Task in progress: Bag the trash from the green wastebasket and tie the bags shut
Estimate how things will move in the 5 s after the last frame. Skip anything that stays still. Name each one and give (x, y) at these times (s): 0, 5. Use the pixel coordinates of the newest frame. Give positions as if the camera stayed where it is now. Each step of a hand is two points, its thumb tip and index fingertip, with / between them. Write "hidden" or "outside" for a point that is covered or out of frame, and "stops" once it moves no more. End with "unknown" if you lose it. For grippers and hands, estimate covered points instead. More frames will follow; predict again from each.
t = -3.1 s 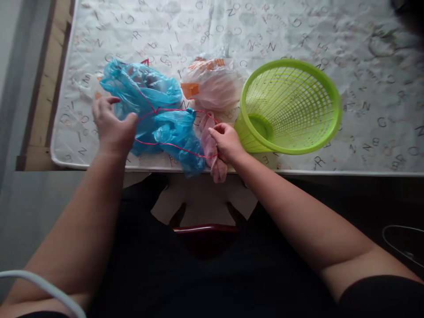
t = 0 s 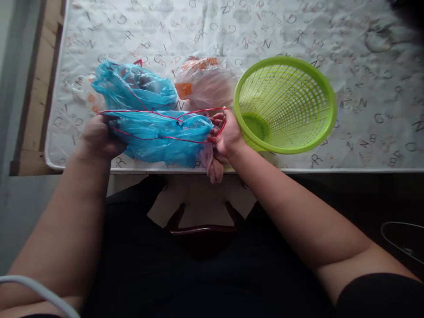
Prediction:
empty blue trash bag with red drawstring: (161, 135) (155, 125)
right hand: (223, 101)/(214, 117) (211, 115)/(210, 118)

